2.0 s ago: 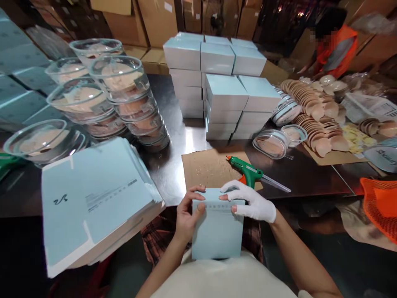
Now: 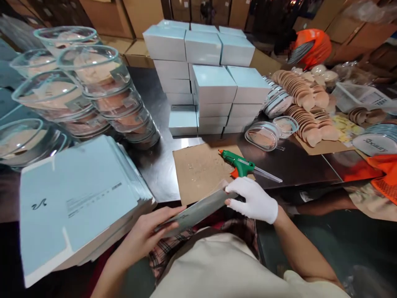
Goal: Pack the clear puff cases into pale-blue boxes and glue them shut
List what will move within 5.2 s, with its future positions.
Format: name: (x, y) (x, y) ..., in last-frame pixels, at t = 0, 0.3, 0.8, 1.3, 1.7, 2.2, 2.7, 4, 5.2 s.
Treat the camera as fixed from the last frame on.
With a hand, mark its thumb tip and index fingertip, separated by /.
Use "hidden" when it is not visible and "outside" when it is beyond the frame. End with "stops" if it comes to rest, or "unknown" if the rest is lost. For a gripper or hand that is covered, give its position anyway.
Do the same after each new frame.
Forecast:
green hot glue gun: (238, 163) (238, 163) (238, 163) (238, 163) (236, 162) (270, 167) (223, 201) (239, 163) (239, 163)
pale-blue box: (195, 211) (200, 232) (211, 205) (209, 208) (204, 203) (211, 205) (209, 210) (200, 217) hidden
clear puff case: (261, 137) (261, 137) (261, 137) (261, 137) (261, 137) (261, 137) (261, 137) (261, 137) (267, 129)
left hand: (176, 222)/(186, 209) (190, 245)/(192, 209) (200, 227)/(184, 195) unknown
right hand: (224, 202)/(222, 196) (226, 231)/(211, 230) (230, 210)/(239, 182) (229, 195)/(228, 188) (235, 174)/(245, 177) (248, 184)/(249, 184) (223, 208)/(224, 207) (220, 207)/(210, 196) (269, 117)/(279, 114)

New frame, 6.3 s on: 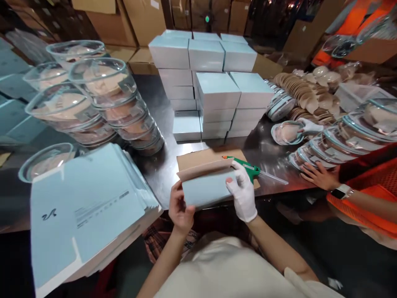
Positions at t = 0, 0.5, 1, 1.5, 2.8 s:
green hot glue gun: (247, 169) (244, 170) (266, 164) (230, 209) (242, 173)
pale-blue box: (208, 185) (206, 184) (214, 210) (215, 211) (212, 216)
left hand: (189, 207)/(187, 193) (204, 203)/(193, 190) (205, 204)/(198, 199) (213, 203)/(207, 198) (196, 200)/(181, 187)
right hand: (224, 178)/(223, 170) (244, 183)/(251, 182) (255, 182)/(258, 183) (224, 216)/(229, 218) (236, 208)/(218, 189)

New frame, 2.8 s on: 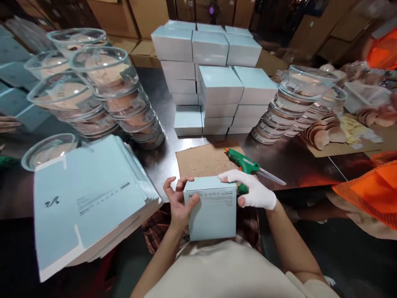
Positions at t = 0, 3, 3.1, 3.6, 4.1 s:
pale-blue box: (212, 209) hidden hidden hidden (188, 115)
pale-blue box: (87, 200) hidden hidden (240, 205) (227, 219)

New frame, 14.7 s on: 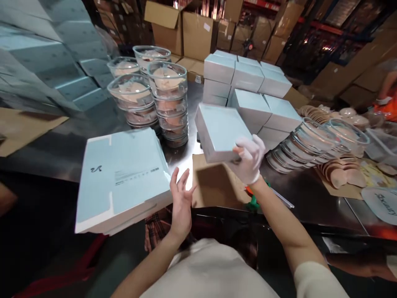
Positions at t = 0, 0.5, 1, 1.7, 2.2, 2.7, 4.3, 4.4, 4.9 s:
green hot glue gun: (254, 199) (254, 199) (254, 199) (254, 199) (254, 199) (254, 199) hidden hidden (248, 171)
pale-blue box: (223, 132) (215, 114) stops
pale-blue box: (121, 174) (121, 174) (190, 179) (211, 242) (236, 211) (233, 215) (225, 213) (224, 214) (222, 216)
left hand: (183, 186)/(178, 167) (62, 186)/(44, 176) (144, 200)/(134, 181) (200, 267)/(207, 221) unknown
right hand: (226, 156)/(228, 147) (213, 130)/(217, 114) (233, 195)/(235, 182) (246, 243)/(216, 244) (259, 230)/(250, 197) (257, 209)/(261, 198) unknown

